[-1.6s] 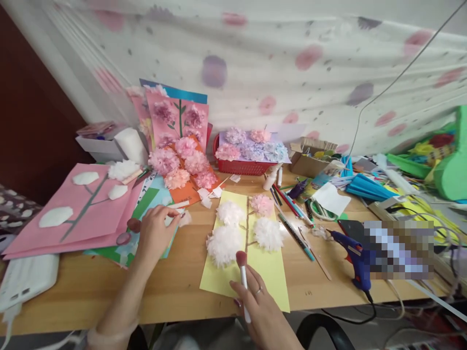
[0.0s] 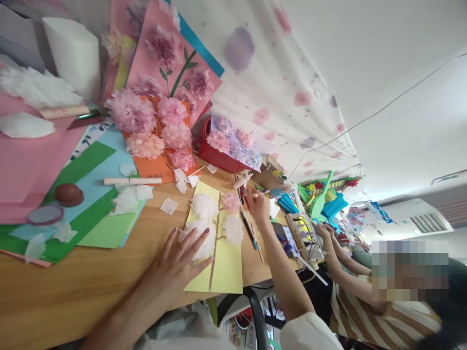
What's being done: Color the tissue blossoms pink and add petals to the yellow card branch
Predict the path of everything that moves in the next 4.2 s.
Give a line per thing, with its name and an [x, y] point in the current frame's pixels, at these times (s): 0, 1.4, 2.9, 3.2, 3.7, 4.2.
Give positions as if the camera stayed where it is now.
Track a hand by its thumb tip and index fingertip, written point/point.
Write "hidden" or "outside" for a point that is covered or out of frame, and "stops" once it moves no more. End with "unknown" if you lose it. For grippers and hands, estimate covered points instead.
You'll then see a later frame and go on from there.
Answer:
white-handled makeup brush: [250, 195] [234, 212] [245, 217] [242, 223] [246, 208] [246, 199]
yellow card with tissue blossoms: [215, 240] [217, 246] [213, 244] [210, 244] [198, 260] [199, 258]
left hand: [198, 268]/[210, 261] [195, 270]/[207, 263] [231, 268]/[229, 246] [230, 269]/[228, 245] [217, 275]/[215, 252] [217, 269]/[217, 252]
right hand: [245, 192]/[241, 200] [230, 204]/[236, 215] [243, 216]/[243, 221] [244, 218]/[242, 224] [252, 202]/[248, 207] [250, 197]/[246, 201]

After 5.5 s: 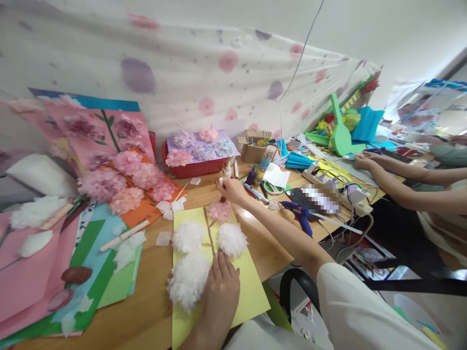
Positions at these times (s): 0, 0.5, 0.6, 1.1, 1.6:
white-handled makeup brush: [225, 187] [224, 186] [224, 194] [242, 201] [246, 200]
right hand: [215, 184]/[221, 192] [214, 182]/[222, 192] [220, 183]/[227, 195] [232, 199]/[234, 212] [231, 200]/[228, 211]

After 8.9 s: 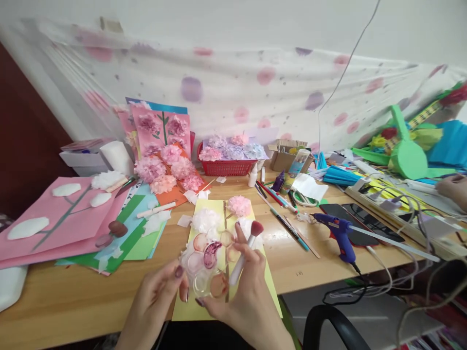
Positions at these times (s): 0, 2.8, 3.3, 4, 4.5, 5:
white-handled makeup brush: [245, 251] hidden hidden [278, 231] [268, 230] [268, 230]
clear flower-shaped paint palette: [210, 261] [159, 254] stops
peach lip gloss tube: [117, 185] hidden [124, 188] [175, 231] [226, 294] [202, 283]
left hand: [181, 264]/[181, 295] [136, 189]/[132, 184] [145, 181]/[145, 183] [177, 229]/[180, 234] [227, 301]/[227, 289] [206, 284]/[201, 320]

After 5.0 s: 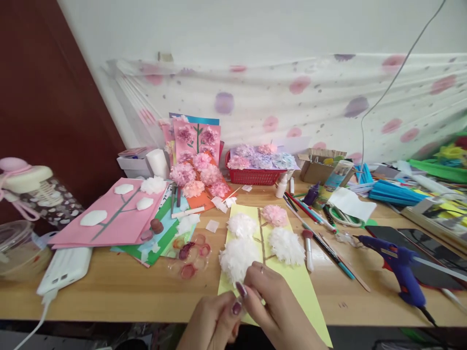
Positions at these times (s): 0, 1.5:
peach lip gloss tube: [239, 295] [226, 280]
left hand: [243, 297]/[235, 334] [209, 265]/[204, 316]
right hand: [246, 284]/[252, 308] [264, 265]/[262, 262]

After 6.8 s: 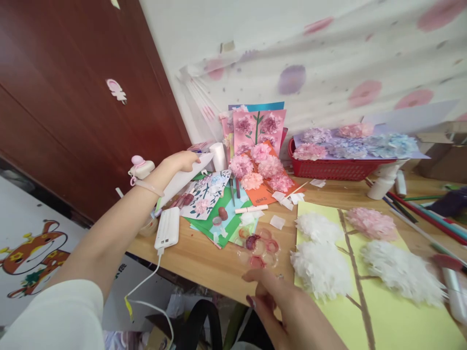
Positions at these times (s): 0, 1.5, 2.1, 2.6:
brown makeup sponge: [223, 213] [269, 194] [297, 300] [280, 294]
pink card stack with branch and white petals: [179, 185] [193, 207] [193, 201] [193, 201]
left hand: [198, 171]/[200, 164] [243, 192]/[245, 184] [296, 300]/[294, 268] [256, 267]/[258, 263]
right hand: [261, 298]/[244, 285] [271, 185]/[266, 203] [293, 264]/[303, 311] [272, 290]/[282, 304]

